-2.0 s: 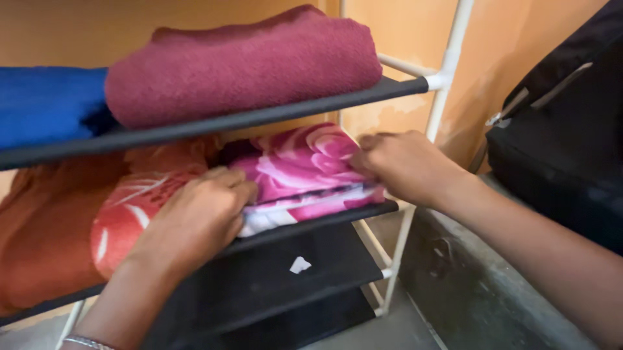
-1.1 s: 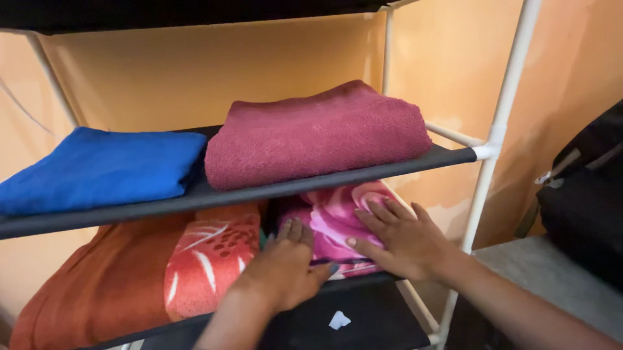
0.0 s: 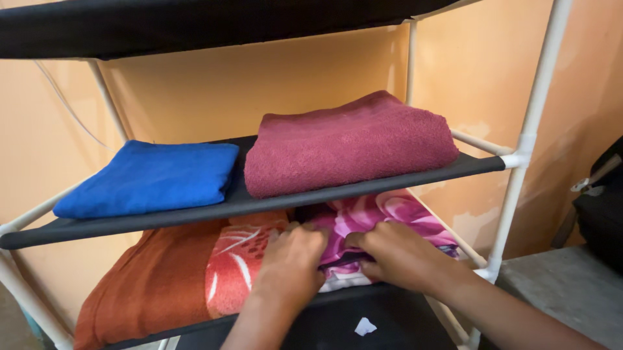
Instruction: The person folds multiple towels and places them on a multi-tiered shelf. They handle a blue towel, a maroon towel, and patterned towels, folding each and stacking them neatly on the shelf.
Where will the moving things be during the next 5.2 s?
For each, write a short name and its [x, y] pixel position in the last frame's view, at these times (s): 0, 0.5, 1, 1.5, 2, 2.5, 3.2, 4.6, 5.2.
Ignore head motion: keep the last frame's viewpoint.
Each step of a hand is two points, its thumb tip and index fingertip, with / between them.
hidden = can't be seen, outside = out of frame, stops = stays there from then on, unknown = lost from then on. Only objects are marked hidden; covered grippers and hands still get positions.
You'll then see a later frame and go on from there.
pink rose-patterned towel: [362, 226] [370, 226] [373, 235] [370, 232] [364, 236] [373, 237] stops
orange floral towel: [185, 274] [185, 274] [185, 274] [185, 274] [185, 274] [210, 270] [204, 275] [176, 271] [184, 282]
left hand: [322, 274]/[320, 245] [320, 252]/[334, 235] [317, 246]/[317, 251] [330, 247]/[316, 232] [300, 225]/[300, 202] [160, 257]/[121, 275] [144, 258]/[111, 285] [109, 253]/[132, 249] [120, 295]/[145, 293]
right hand: [364, 268]/[345, 244] [369, 257]/[359, 243] [408, 212]/[400, 213] [401, 216]/[420, 216] [385, 216]/[391, 205] [264, 222]/[258, 232] [263, 210]/[251, 220] [266, 199]/[251, 209] [268, 210]/[281, 199]

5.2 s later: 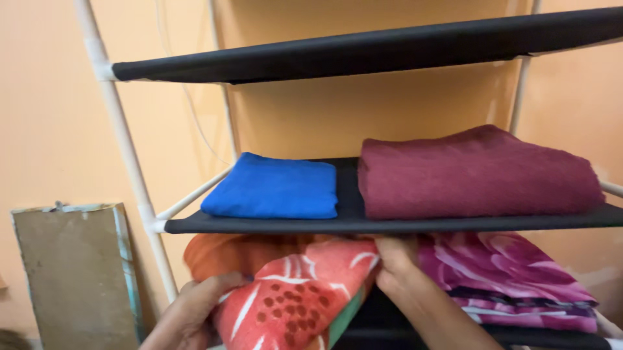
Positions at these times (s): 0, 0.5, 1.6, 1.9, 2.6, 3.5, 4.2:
orange floral towel: [287, 277] [302, 269] [306, 270] [305, 270] [309, 265] [287, 269] [298, 262]
left hand: [242, 278]/[252, 281] [242, 249]/[252, 270] [252, 258]/[221, 269] [241, 262]/[218, 238] [252, 240]/[239, 225] [325, 240]/[310, 242] [311, 231]/[295, 234]
right hand: [362, 224]/[372, 216] [364, 250]/[362, 241] [364, 234]/[346, 247] [350, 244]/[337, 241] [362, 221]/[365, 222] [356, 248]/[331, 221] [330, 274]/[319, 267]

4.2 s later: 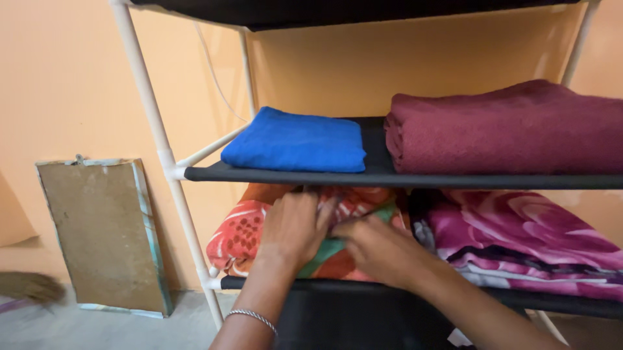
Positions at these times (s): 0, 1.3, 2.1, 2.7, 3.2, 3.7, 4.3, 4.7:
left hand: [331, 202]/[314, 205] [299, 234]/[314, 198] [320, 250]/[316, 191] [331, 221]/[323, 194] [329, 223]/[323, 191] [344, 281]/[341, 221] [365, 226]/[341, 214] [391, 288]/[374, 230]
right hand: [350, 247]/[338, 240] [367, 236]/[378, 214] [382, 258]/[388, 205] [344, 234]/[344, 227] [364, 230]/[360, 216] [382, 193]/[388, 181] [416, 198]/[416, 190] [395, 216]/[393, 207]

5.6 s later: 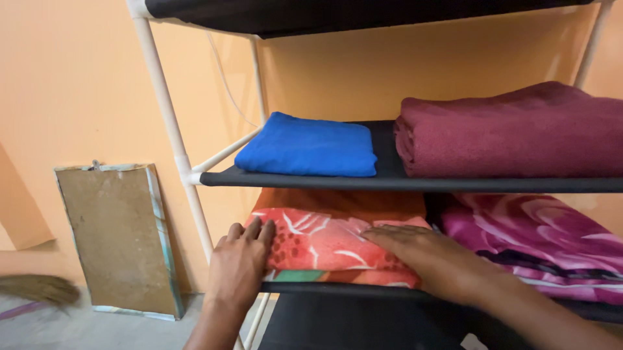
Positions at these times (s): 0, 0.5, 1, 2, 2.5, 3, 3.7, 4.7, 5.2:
pink rose-patterned towel: [531, 241] [531, 241] [531, 241] [531, 241] [531, 241] [527, 243] [539, 233] [517, 236] [522, 225]
left hand: [267, 266]/[271, 218] [333, 223]/[318, 213] [324, 212]/[316, 204] [330, 220]/[285, 194] [373, 229]/[348, 222] [476, 222]/[457, 224] [480, 230]/[434, 186] [501, 246]/[447, 212] [500, 252]/[483, 244]
right hand: [404, 275]/[362, 228] [332, 232]/[328, 201] [347, 221]/[358, 206] [370, 227]/[391, 241] [431, 242]/[443, 254] [552, 231]/[584, 241] [563, 218]/[581, 188] [520, 235]/[542, 208] [507, 248]/[485, 218]

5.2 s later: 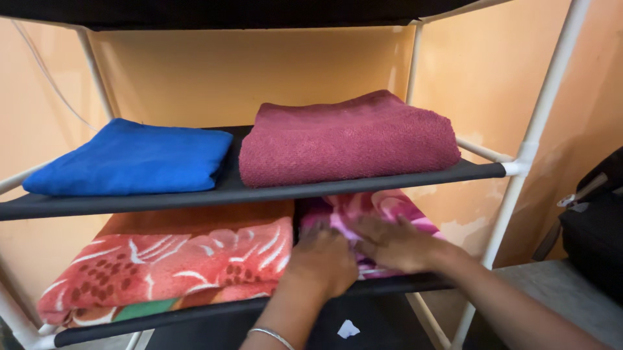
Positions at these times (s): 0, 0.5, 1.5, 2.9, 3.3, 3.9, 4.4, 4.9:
pink rose-patterned towel: [362, 222] [378, 233] [370, 234] [374, 229] [378, 230] [380, 231] [373, 235] [376, 230]
left hand: [349, 249]/[339, 243] [361, 259]/[348, 236] [340, 221]/[365, 205] [322, 256]/[322, 254] [345, 268]/[338, 248] [321, 245]/[343, 214] [311, 253]/[326, 233] [310, 260]/[317, 235]
right hand: [355, 244]/[342, 217] [418, 260]/[398, 230] [392, 244]/[379, 206] [446, 247]/[420, 234] [438, 247]/[428, 223] [447, 246]/[431, 228] [440, 248]/[427, 233] [450, 259]/[428, 219]

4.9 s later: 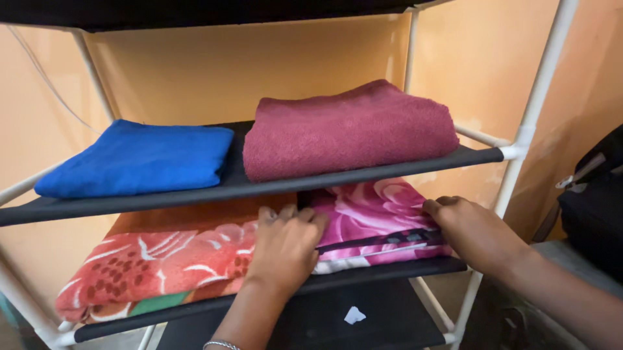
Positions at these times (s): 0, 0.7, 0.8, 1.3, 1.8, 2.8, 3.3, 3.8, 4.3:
pink rose-patterned towel: [372, 220] [363, 222] [363, 222] [367, 223] [369, 223] [370, 220] [369, 225] [373, 224] [356, 220]
left hand: [309, 251]/[314, 227] [335, 251]/[328, 240] [332, 248]/[332, 240] [316, 243]/[325, 234] [315, 250]/[314, 213] [318, 278]/[327, 251] [307, 247]/[311, 245] [342, 220]/[335, 220] [351, 234]/[322, 210]
right hand: [445, 245]/[423, 208] [387, 249]/[379, 219] [381, 252]/[380, 222] [426, 232]/[416, 218] [440, 234]/[417, 210] [449, 252]/[419, 218] [444, 233]/[423, 217] [409, 213]/[393, 204] [375, 230]/[377, 201]

